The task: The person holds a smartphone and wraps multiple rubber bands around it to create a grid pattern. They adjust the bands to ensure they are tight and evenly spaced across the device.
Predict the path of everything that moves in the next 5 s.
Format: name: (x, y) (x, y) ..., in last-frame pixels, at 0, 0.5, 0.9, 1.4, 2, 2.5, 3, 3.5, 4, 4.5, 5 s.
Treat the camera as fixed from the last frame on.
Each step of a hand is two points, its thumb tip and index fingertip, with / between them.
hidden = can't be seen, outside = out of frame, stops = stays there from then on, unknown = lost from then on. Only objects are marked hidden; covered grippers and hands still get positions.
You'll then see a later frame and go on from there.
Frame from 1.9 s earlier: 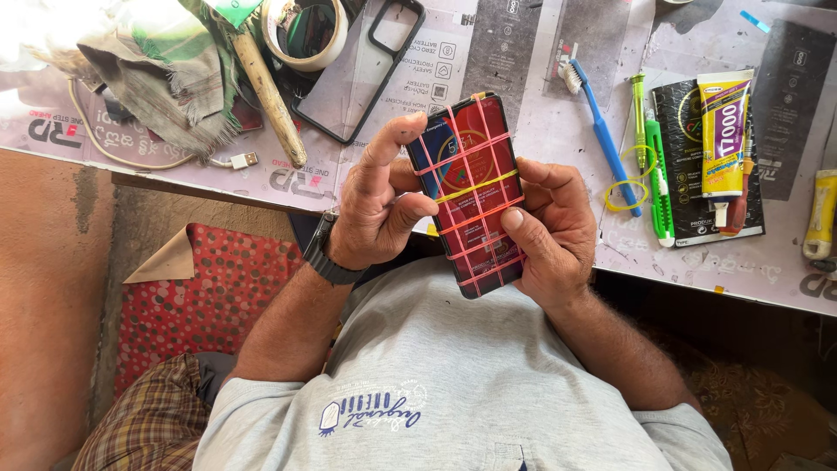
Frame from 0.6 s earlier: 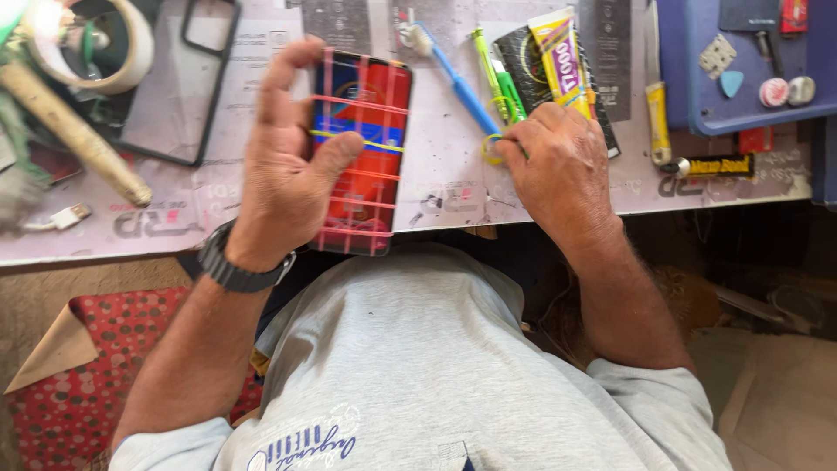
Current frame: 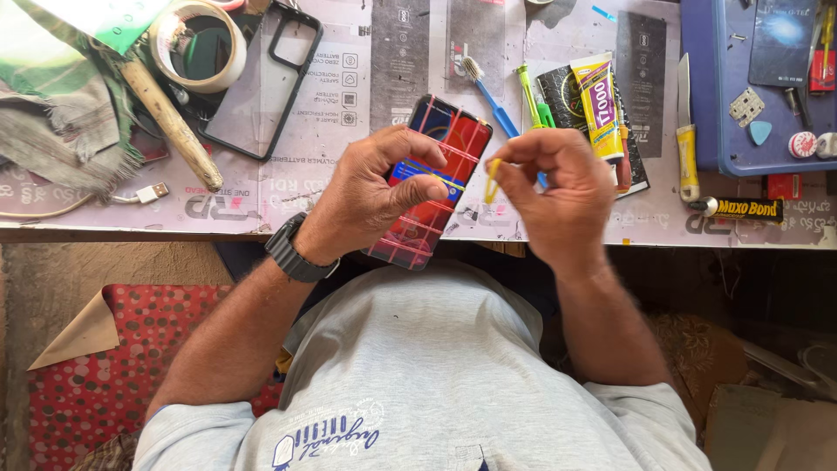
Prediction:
smartphone wrapped in rubber bands: (429, 182) (407, 169) (408, 171) (420, 184) (430, 190) (413, 251) (420, 273) (424, 293) (411, 265) (383, 272) (366, 279)
yellow rubber band: hidden hidden (536, 139) (491, 176) (447, 212) (489, 220) (472, 250) (459, 257) (450, 229) (418, 214) (399, 216)
left hand: (442, 198)/(443, 168) (415, 161)/(417, 147) (415, 163)/(419, 149) (436, 199)/(434, 169) (438, 201)/(439, 189) (429, 246)/(413, 197) (440, 260)/(428, 230) (456, 288)/(446, 260) (426, 247)/(430, 225) (387, 213)/(419, 212) (364, 216)/(401, 231)
right hand: (495, 167)/(516, 150) (502, 159)/(503, 151) (541, 141)/(552, 133) (504, 164)/(524, 150) (450, 219)/(450, 225) (473, 234)/(475, 200) (458, 279)/(456, 230) (455, 293)/(445, 228) (484, 266)/(479, 264) (453, 235)/(437, 232) (428, 237)/(409, 230)

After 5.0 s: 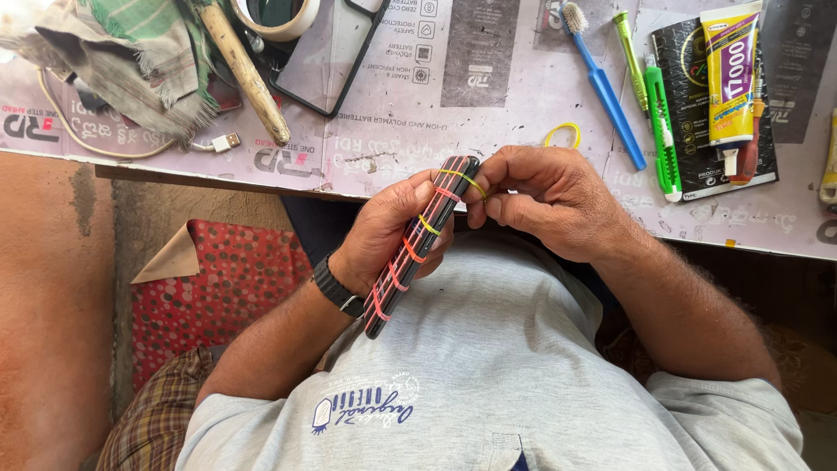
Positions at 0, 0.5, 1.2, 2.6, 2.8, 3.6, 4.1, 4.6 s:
smartphone wrapped in rubber bands: (421, 245) (428, 228) (425, 194) (478, 225) (474, 222) (461, 246) (444, 159) (437, 127)
yellow rubber band: (464, 181) (473, 193) (523, 185) (544, 206) (546, 200) (550, 209) (568, 111) (584, 140)
left hand: (425, 176)/(464, 195) (434, 192)/(449, 158) (426, 181)/(424, 137) (495, 278)/(521, 185) (492, 263)/(534, 194) (476, 261)/(529, 219) (419, 116)/(498, 116) (409, 81)/(478, 65)
right hand: (493, 206)/(473, 196) (503, 259)/(547, 250) (693, 278)/(662, 277) (543, 237)/(543, 150) (543, 238)/(545, 144) (537, 228)/(556, 218) (573, 125)/(566, 122) (571, 136)/(573, 136)

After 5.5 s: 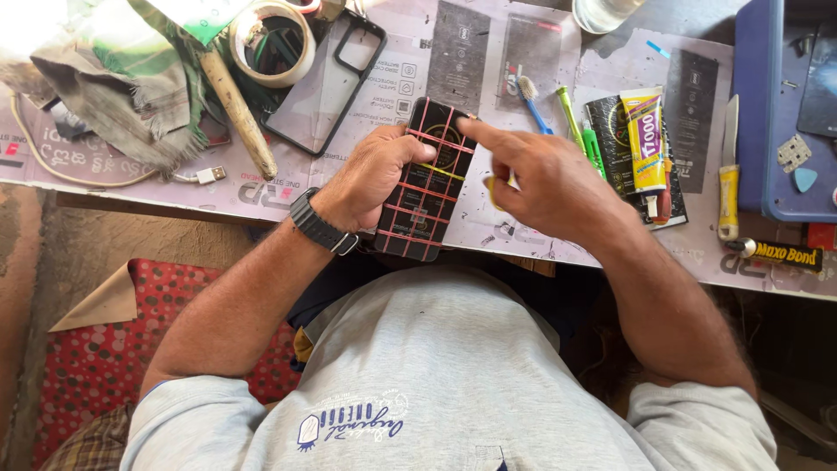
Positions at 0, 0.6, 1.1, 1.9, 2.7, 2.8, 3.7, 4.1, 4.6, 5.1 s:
smartphone wrapped in rubber bands: (426, 179) (434, 185) (447, 212) (414, 147) (418, 149) (419, 150) (377, 147) (399, 151) (405, 162) (403, 161)
left hand: (427, 148)/(445, 146) (435, 160)/(456, 156) (461, 188)/(477, 190) (392, 105)/(407, 108) (392, 108)/(402, 113) (397, 118)/(412, 117) (329, 124)/(388, 89) (341, 111)/(432, 110) (394, 142)/(426, 119) (376, 151)/(425, 103)
right hand: (490, 182)/(469, 133) (531, 162)/(537, 133) (459, 143)/(467, 147) (450, 246)/(462, 224) (447, 240)/(471, 188) (446, 245)/(469, 198) (420, 244)/(446, 203) (439, 233)/(464, 187) (426, 265)/(467, 220) (423, 270)/(461, 229)

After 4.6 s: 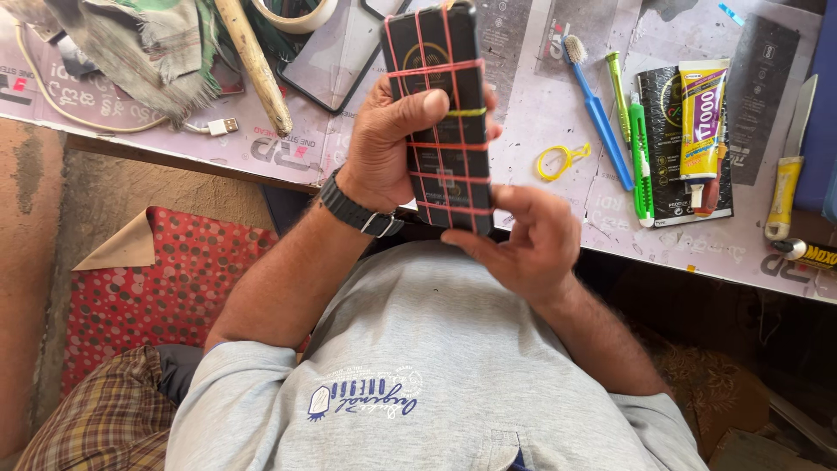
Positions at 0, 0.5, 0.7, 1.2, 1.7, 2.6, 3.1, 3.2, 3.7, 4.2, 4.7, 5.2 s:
smartphone wrapped in rubber bands: (441, 124) (438, 123) (441, 119) (444, 121) (443, 121) (432, 116) (445, 119) (449, 123) (433, 149) (447, 140) (451, 116) (449, 114)
left hand: (434, 100)/(470, 76) (413, 110)/(472, 57) (424, 102)/(486, 61) (423, 88)/(478, 63) (423, 81)/(466, 59) (435, 67)/(431, 54) (425, 80)/(483, 53) (420, 100)/(483, 61) (407, 126)/(478, 94) (425, 116)/(492, 93) (446, 87)/(484, 78) (459, 75)/(463, 65)
right hand: (450, 240)/(502, 196) (446, 245)/(494, 205) (475, 235)/(512, 189) (480, 231)/(517, 191) (476, 220)/(515, 181) (431, 225)/(452, 198) (443, 233)/(491, 175) (461, 241)/(519, 160) (442, 267)/(484, 214) (463, 262)/(498, 207) (447, 228)/(492, 178) (432, 230)/(451, 184)

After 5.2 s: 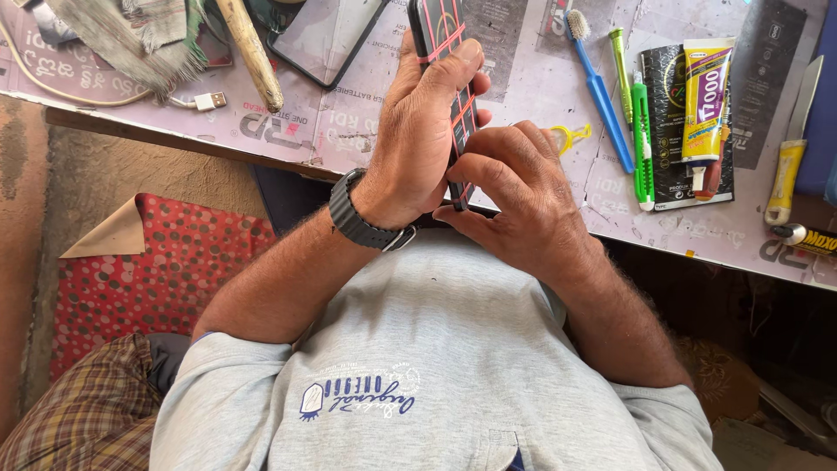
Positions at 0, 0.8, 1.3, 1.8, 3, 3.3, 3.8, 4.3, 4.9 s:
smartphone wrapped in rubber bands: (451, 94) (464, 103) (441, 129) (461, 130) (545, 90) (549, 94) (527, 100) (522, 112) (400, 151)
left hand: (463, 52)/(466, 41) (441, 49)/(495, 33) (427, 117)/(481, 87) (460, 109)/(506, 84) (504, 158)/(481, 111) (508, 155)/(483, 125) (493, 129)/(475, 72) (482, 128)/(472, 65) (372, 161)/(371, 125)
right hand: (432, 217)/(453, 169) (434, 230)/(474, 178) (458, 243)/(499, 171) (474, 234)/(513, 177) (545, 167)/(600, 92) (548, 169)/(609, 90) (532, 172)/(597, 91) (491, 198)/(599, 122) (389, 263)/(443, 140)

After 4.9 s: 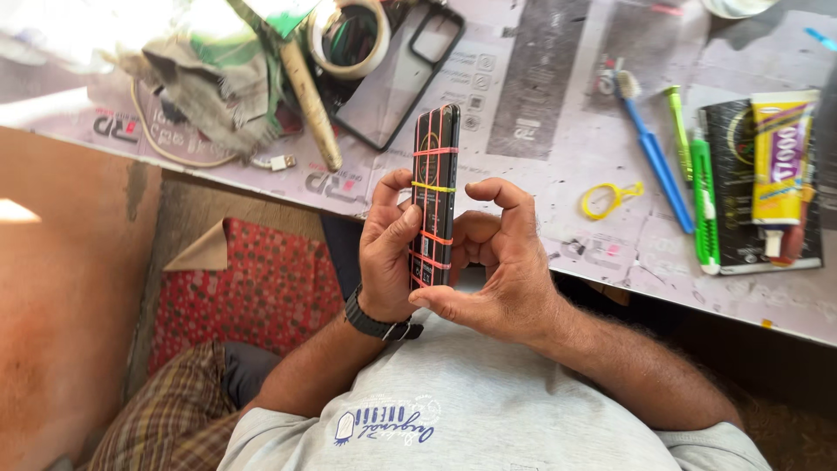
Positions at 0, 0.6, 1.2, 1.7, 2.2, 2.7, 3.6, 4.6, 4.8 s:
smartphone wrapped in rubber bands: (433, 199) (441, 186) (447, 182) (448, 180) (449, 176) (468, 165) (442, 191) (467, 186) (461, 202)
left hand: (410, 207)/(412, 175) (420, 196)/(397, 161) (425, 192)/(398, 158) (427, 189)/(399, 156) (426, 183)/(399, 158) (441, 186)/(415, 170) (400, 169)/(381, 131) (426, 233)/(395, 122) (419, 247)/(393, 113)
right hand: (420, 296)/(467, 190) (448, 237)/(486, 188) (453, 234)/(493, 186) (458, 230)/(496, 192) (462, 220)/(499, 193) (488, 201)/(520, 177) (461, 236)/(497, 195) (513, 209)/(518, 155) (516, 217)/(512, 170)

